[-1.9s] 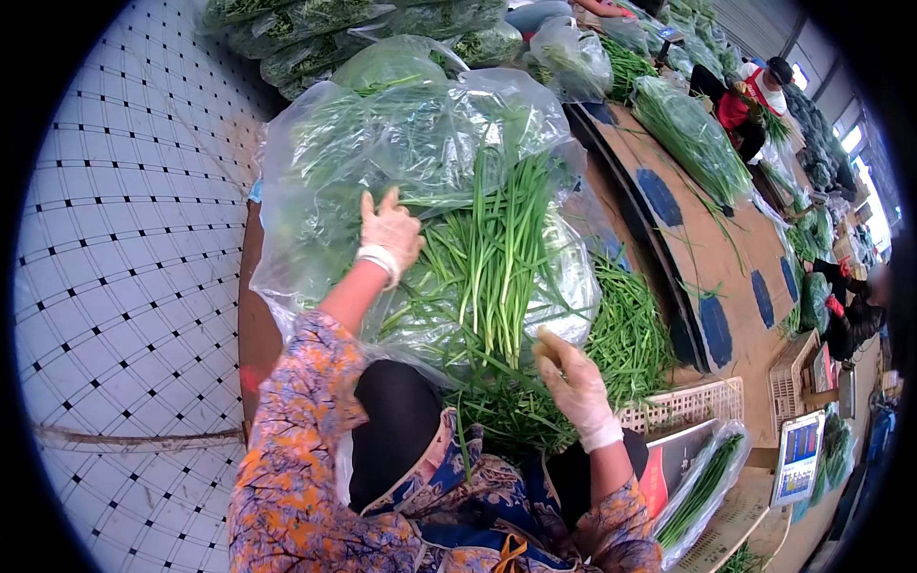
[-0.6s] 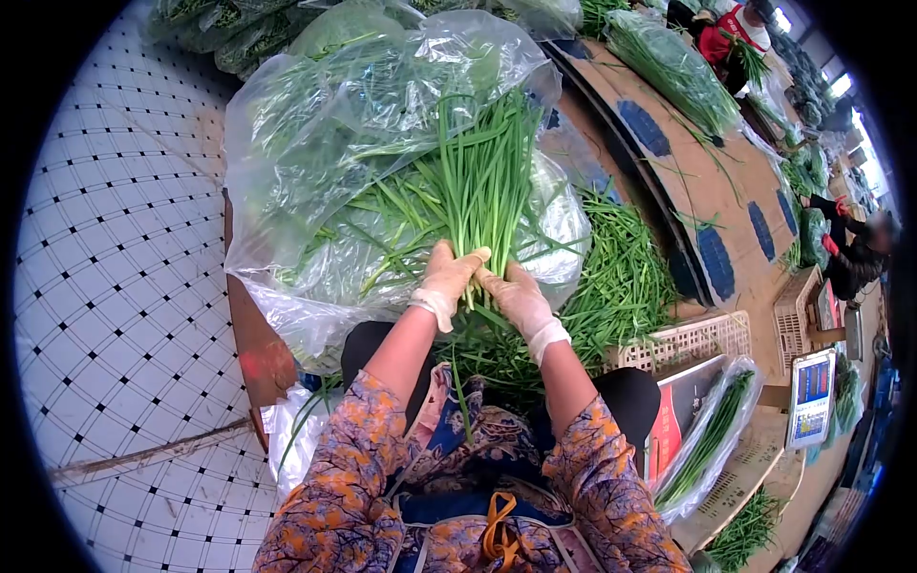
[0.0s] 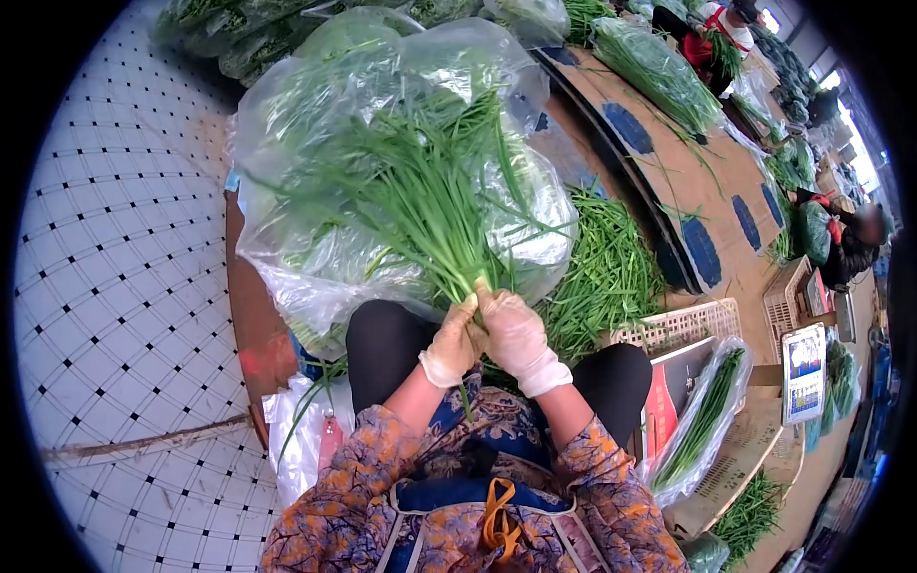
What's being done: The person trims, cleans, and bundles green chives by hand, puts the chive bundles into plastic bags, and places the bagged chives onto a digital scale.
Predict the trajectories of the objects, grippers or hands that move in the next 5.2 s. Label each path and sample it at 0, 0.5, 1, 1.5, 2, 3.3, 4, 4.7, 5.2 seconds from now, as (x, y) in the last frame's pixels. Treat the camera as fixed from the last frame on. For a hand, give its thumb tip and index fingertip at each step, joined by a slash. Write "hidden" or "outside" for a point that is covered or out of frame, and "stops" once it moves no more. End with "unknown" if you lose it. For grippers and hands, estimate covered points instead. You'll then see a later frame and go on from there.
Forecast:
bunch of green chives: (437, 222) (422, 240) (427, 236) (433, 232) (441, 231) (446, 231) (456, 235) (461, 240) (442, 253)
left hand: (465, 296)/(489, 283) (435, 305)/(473, 293) (434, 305)/(468, 290) (439, 306)/(467, 297) (438, 296)/(467, 288) (463, 313)/(470, 297) (470, 308)/(488, 305) (456, 328)/(472, 319) (458, 337)/(474, 325)
right hand: (477, 321)/(486, 289) (482, 317)/(494, 317) (476, 304)/(489, 308) (461, 326)/(465, 324) (461, 327)/(469, 323) (493, 313)/(490, 312) (479, 349)/(483, 352) (527, 291)/(521, 287) (620, 278)/(619, 267)

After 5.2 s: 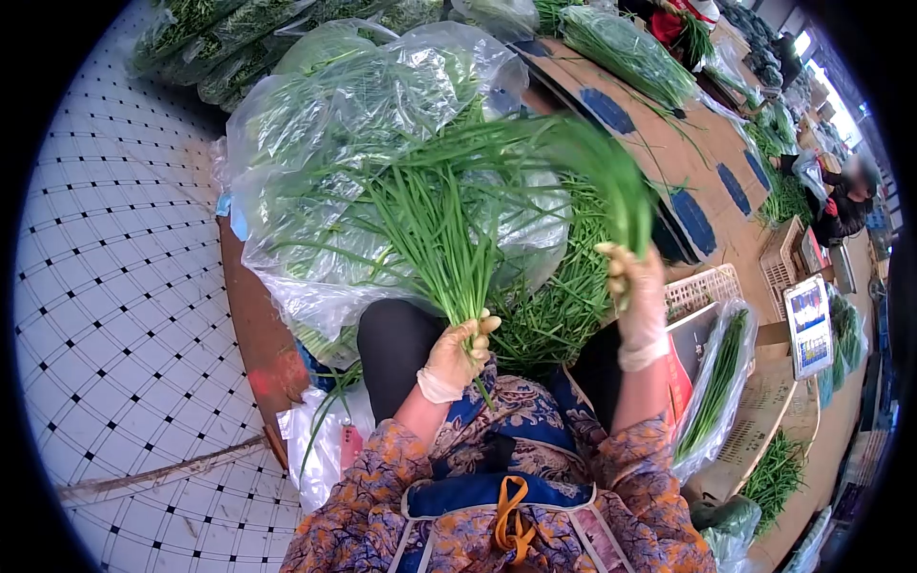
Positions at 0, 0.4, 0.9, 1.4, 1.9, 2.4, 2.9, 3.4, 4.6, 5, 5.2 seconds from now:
right hand: (620, 244)/(617, 235) (522, 306)/(527, 256) (511, 299)/(515, 302) (483, 274)/(486, 283) (467, 304)/(486, 305) (476, 274)/(478, 280) (469, 286)/(480, 283) (480, 302)/(492, 296) (483, 338)/(488, 335) (540, 338)/(545, 336) (619, 279)/(611, 276)

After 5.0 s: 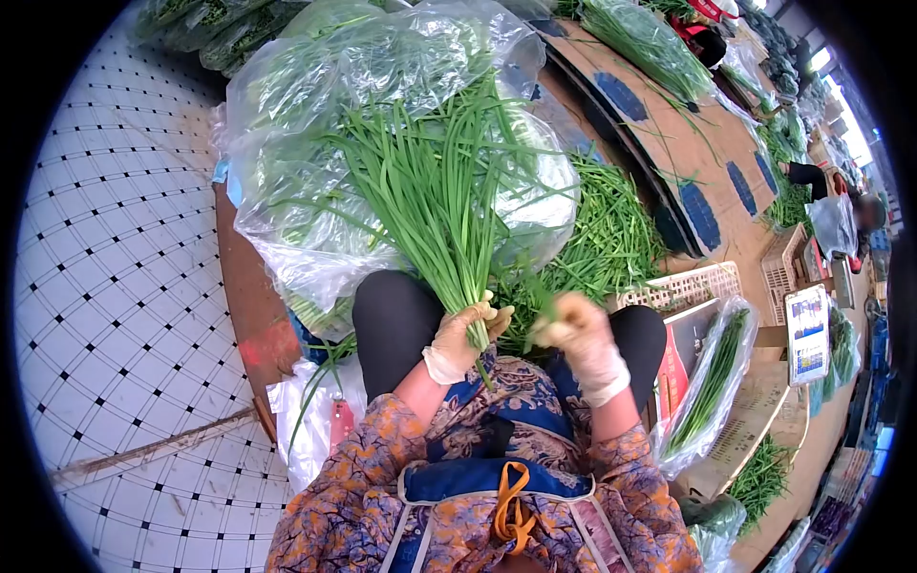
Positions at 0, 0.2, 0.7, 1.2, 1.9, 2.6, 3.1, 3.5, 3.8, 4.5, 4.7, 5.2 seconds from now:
bunch of green chives: (441, 215) (447, 213) (439, 219) (446, 216) (447, 216) (551, 215) (656, 256) (687, 296) (698, 275) (663, 298) (669, 302) (692, 371)
narrow clear plastic bag of chives: (709, 380) (709, 380) (709, 380) (709, 380) (709, 380) (709, 380) (709, 380) (709, 380) (709, 380) (715, 376) (727, 377) (696, 363)
left hand: (483, 304)/(490, 293) (485, 304)/(497, 294) (471, 304)/(498, 296) (480, 309)/(493, 301) (485, 310)/(500, 298) (539, 377)/(540, 360) (623, 308)/(628, 288) (720, 319)/(722, 313) (736, 305)/(734, 306) (731, 304)/(728, 301) (737, 303)/(732, 306) (713, 272)/(708, 252)
right hand: (548, 321)/(554, 319) (630, 266)/(621, 263) (515, 275)/(513, 281) (502, 314)/(505, 318) (522, 297)/(534, 280) (572, 299)/(558, 271) (699, 347)/(679, 311) (714, 386)/(713, 358) (733, 379)/(753, 357) (687, 387)/(701, 368) (705, 391)/(728, 368) (704, 411)/(721, 401)

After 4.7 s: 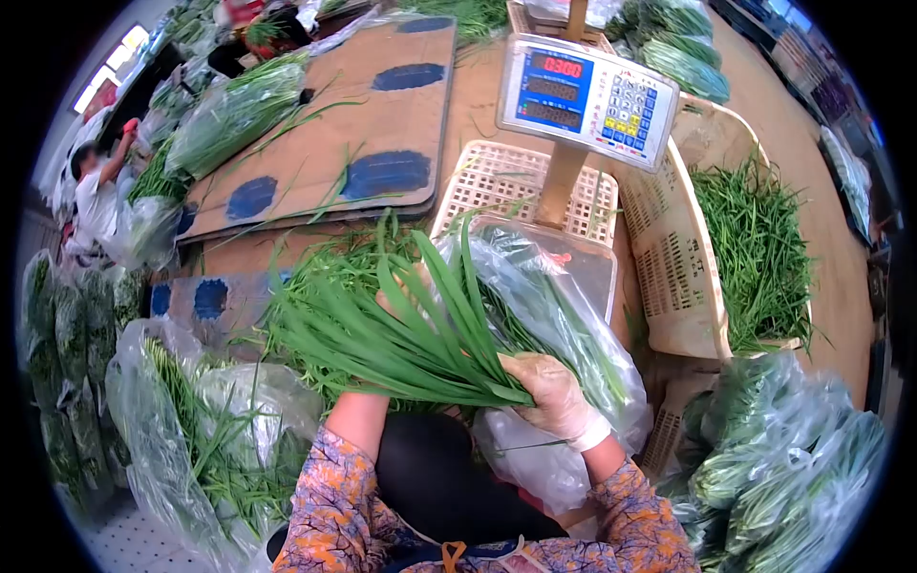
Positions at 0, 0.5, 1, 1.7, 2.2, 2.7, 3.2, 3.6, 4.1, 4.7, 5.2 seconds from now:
bunch of green chives: (408, 337) (547, 297) (536, 245) stops
large clear plastic sack of chives: (208, 437) (208, 437) (211, 464) (203, 469) (206, 461) (193, 490) (210, 543) (207, 551) (200, 485) (189, 484) (219, 469)
narrow clear plastic bag of chives: (545, 315) (513, 325) (468, 311) stops
left hand: (426, 269)/(435, 271) (308, 374)/(298, 345) (171, 550)/(154, 558) (178, 555)/(154, 565) (223, 563)/(229, 567) outside outside outside (170, 538)/(155, 539) outside/(187, 564) (201, 528)/(185, 522)
right hand: (513, 396)/(498, 354) (576, 362)/(581, 332) (292, 468)/(265, 443) (188, 404)/(189, 354) (202, 408)/(198, 384) (194, 415)/(198, 399) (269, 469)/(274, 452) (211, 481)/(189, 470) (153, 456)/(129, 434) (148, 361)/(150, 352) (184, 396)/(185, 376)

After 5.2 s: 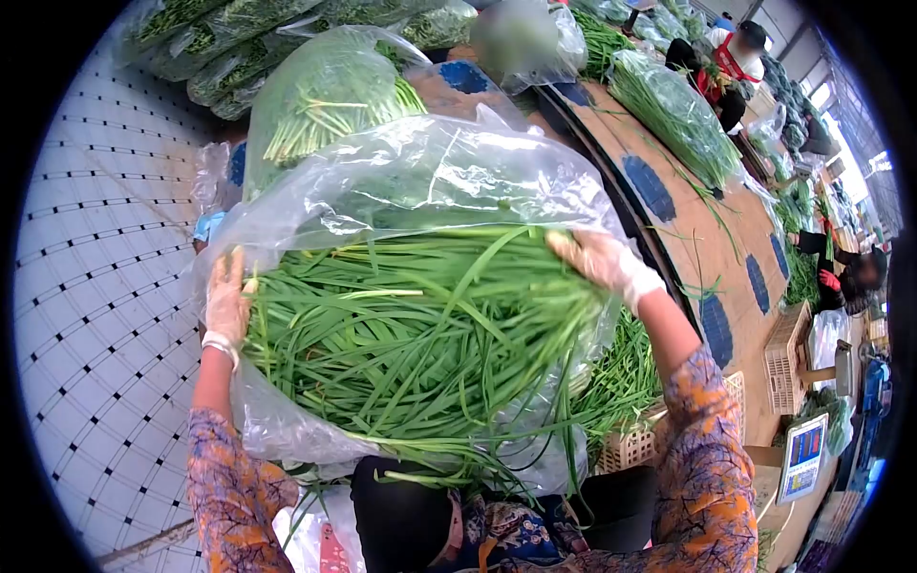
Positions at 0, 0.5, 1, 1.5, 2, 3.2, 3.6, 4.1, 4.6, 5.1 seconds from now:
large clear plastic sack of chives: (415, 308) (391, 312) stops
bunch of green chives: hidden (499, 271) (470, 296) (451, 316) hidden (497, 452) (495, 445) (497, 445) (505, 451) (503, 442)
left hand: (248, 282)/(237, 250) (379, 490)/(354, 423) (521, 414)/(532, 368) (555, 441)/(575, 411) (566, 471)/(560, 437) (526, 520)/(538, 506) (522, 517)/(536, 505) (521, 520)/(543, 510) (515, 516)/(532, 507) (516, 502)/(529, 499)
right hand: (552, 246)/(555, 227) (603, 330)/(590, 280) (592, 335)/(591, 317) (588, 339)/(613, 305) unknown

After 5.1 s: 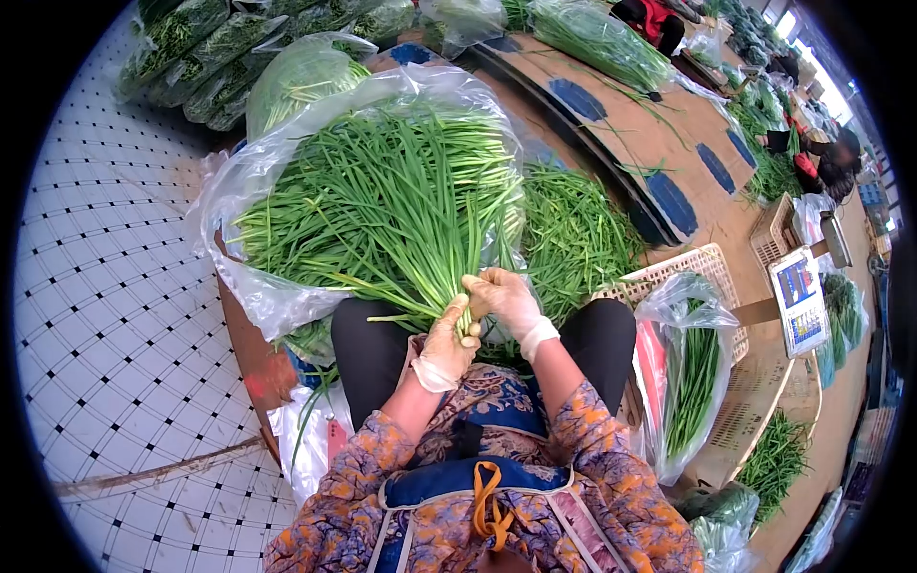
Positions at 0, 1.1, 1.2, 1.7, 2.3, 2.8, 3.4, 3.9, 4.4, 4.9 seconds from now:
bunch of green chives: (433, 236) (422, 234) (427, 234) (428, 230) (436, 227) (446, 232) (446, 223) (446, 216) (446, 223) (455, 224)
left hand: (460, 298)/(473, 298) (466, 303)/(476, 294) (466, 301)/(481, 296) (481, 315)/(483, 305) (476, 315)/(490, 307) (465, 300)/(486, 299) (474, 299)/(487, 302) (479, 297)/(492, 292) (470, 296)/(492, 293) (478, 291)/(502, 289)
right hand: (472, 279)/(474, 290) (465, 322)/(467, 315) (477, 332)/(477, 325) (464, 297)/(466, 277) (467, 299)/(467, 295) (476, 321)/(487, 317) (522, 282)/(519, 283) (451, 282)/(467, 277) (484, 334)/(479, 320) (535, 287)/(534, 276)

